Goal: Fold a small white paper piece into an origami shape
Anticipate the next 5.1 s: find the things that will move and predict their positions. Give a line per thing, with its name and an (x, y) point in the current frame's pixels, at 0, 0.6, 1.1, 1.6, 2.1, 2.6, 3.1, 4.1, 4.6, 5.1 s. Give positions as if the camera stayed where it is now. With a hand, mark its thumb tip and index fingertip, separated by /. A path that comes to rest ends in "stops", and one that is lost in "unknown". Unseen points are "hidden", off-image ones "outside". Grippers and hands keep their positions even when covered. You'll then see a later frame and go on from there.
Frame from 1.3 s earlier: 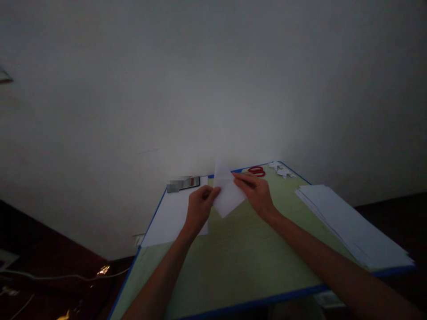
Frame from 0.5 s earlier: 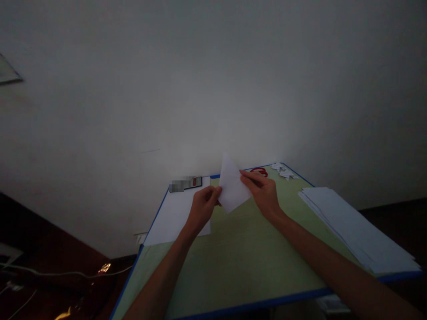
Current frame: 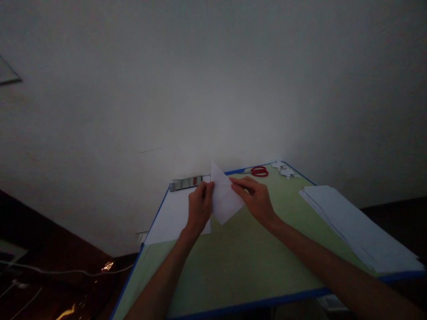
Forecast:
small folded white paper: (224, 196) (225, 199) (220, 205) (224, 205) (220, 210) (220, 211) (220, 206) (221, 196) (222, 195) (221, 200)
left hand: (213, 183)/(211, 195) (212, 182)/(213, 189) (209, 181)/(210, 192) (210, 182)/(210, 187) (203, 181)/(206, 187) (201, 182)/(203, 184) (201, 179)/(204, 185) (205, 178)/(204, 178) stops
right hand: (233, 186)/(229, 180) (235, 186)/(230, 180) (228, 192)/(223, 186) (230, 190)/(225, 186) (225, 197)/(219, 192) (225, 198)/(219, 194) (228, 197)/(222, 191) (230, 196)/(224, 190) stops

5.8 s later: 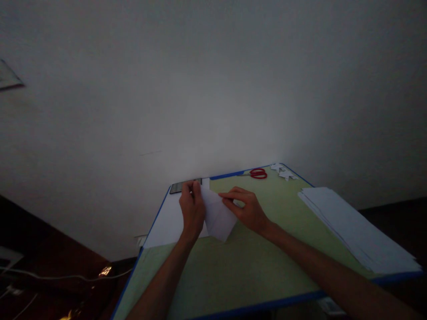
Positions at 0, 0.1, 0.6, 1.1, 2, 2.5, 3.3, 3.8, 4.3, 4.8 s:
small folded white paper: (218, 214) (217, 214) (220, 209) (219, 213) (216, 219) (216, 217) (224, 189) (222, 192) (225, 194) (224, 196)
left hand: (197, 183)/(199, 187) (197, 182)/(200, 188) (205, 184)/(208, 191) (208, 185)/(209, 189) (199, 188)/(204, 193) (204, 184)/(204, 187) (225, 193)/(217, 181) (212, 186)/(217, 191) (219, 190)/(217, 186) (220, 192)/(219, 191)
right hand: (223, 200)/(217, 196) (223, 200)/(217, 197) (227, 195)/(222, 191) (223, 200)/(219, 191) (220, 205)/(214, 197) (221, 204)/(215, 196) (232, 186)/(231, 177) (229, 191)/(228, 178) (233, 189)/(231, 174) (233, 187)/(232, 182)

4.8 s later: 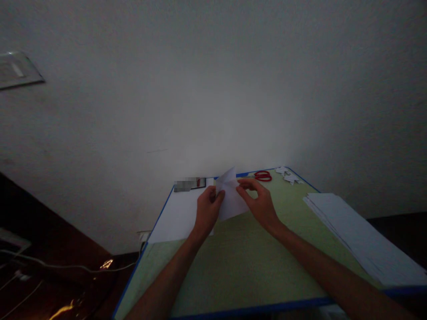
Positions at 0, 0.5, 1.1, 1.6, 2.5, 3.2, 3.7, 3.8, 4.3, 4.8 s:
small folded white paper: (229, 196) (227, 198) (231, 203) (232, 207) (233, 212) (231, 205) stops
left hand: (225, 192)/(224, 191) (223, 189)/(223, 189) (228, 192)/(228, 193) (231, 196)/(231, 198) (234, 199)/(233, 199) (229, 193)/(227, 195) (233, 196)/(231, 194) (234, 196)/(230, 195) (226, 190)/(223, 192) (231, 195)/(226, 190)
right hand: (239, 188)/(238, 183) (233, 193)/(233, 191) (235, 195)/(232, 191) (235, 193)/(236, 195) (237, 196)/(236, 196) (235, 195)/(233, 194) (236, 193)/(234, 195) (236, 192)/(234, 195) (235, 198)/(230, 190) (236, 193)/(233, 194)

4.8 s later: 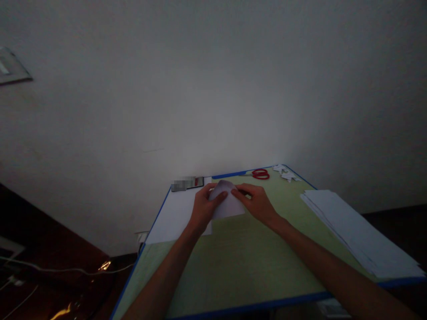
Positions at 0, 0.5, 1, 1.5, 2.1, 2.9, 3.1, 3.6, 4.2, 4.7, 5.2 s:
small folded white paper: (228, 201) (226, 202) (225, 205) (225, 206) (229, 204) (229, 202) (231, 204) (232, 208) (232, 212) (231, 211) (230, 208)
left hand: (227, 193)/(223, 188) (223, 188)/(223, 190) (223, 189)/(222, 193) (221, 189)/(221, 194) (226, 192)/(227, 187) (226, 191)/(226, 191) (227, 192)/(227, 194) (227, 196)/(226, 199) (227, 195)/(226, 199) (228, 194)/(228, 195) (230, 195)/(229, 192)
right hand: (232, 192)/(229, 192) (231, 193)/(229, 194) (230, 196)/(226, 194) (230, 196)/(228, 196) (231, 192)/(226, 186) (233, 192)/(227, 188) (237, 193)/(228, 188) (237, 196)/(227, 193) (236, 197)/(227, 194) (235, 199)/(227, 192) (238, 200)/(226, 190)

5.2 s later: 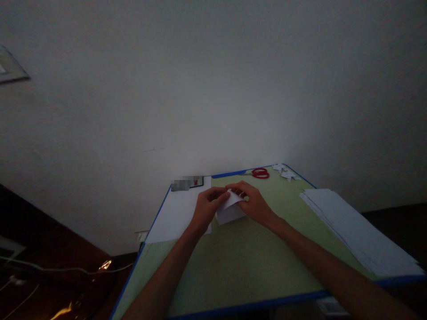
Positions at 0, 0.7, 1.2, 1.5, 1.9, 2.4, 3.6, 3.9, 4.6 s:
small folded white paper: (230, 207) (228, 201) (229, 195) stops
right hand: (238, 200)/(226, 189) (230, 191)/(229, 192) stops

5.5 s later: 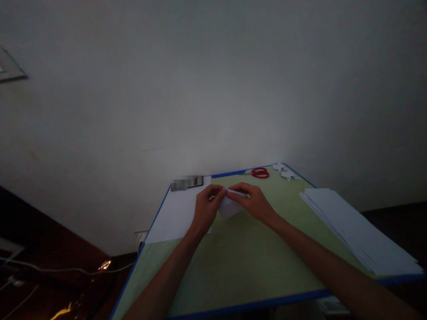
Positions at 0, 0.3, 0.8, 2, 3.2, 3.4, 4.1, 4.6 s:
right hand: (228, 194)/(228, 192) (228, 193)/(228, 194) (230, 192)/(232, 196) (231, 193)/(231, 189) (235, 191)/(231, 182) (232, 193)/(233, 190) (232, 189)/(230, 187) (228, 193)/(227, 194)

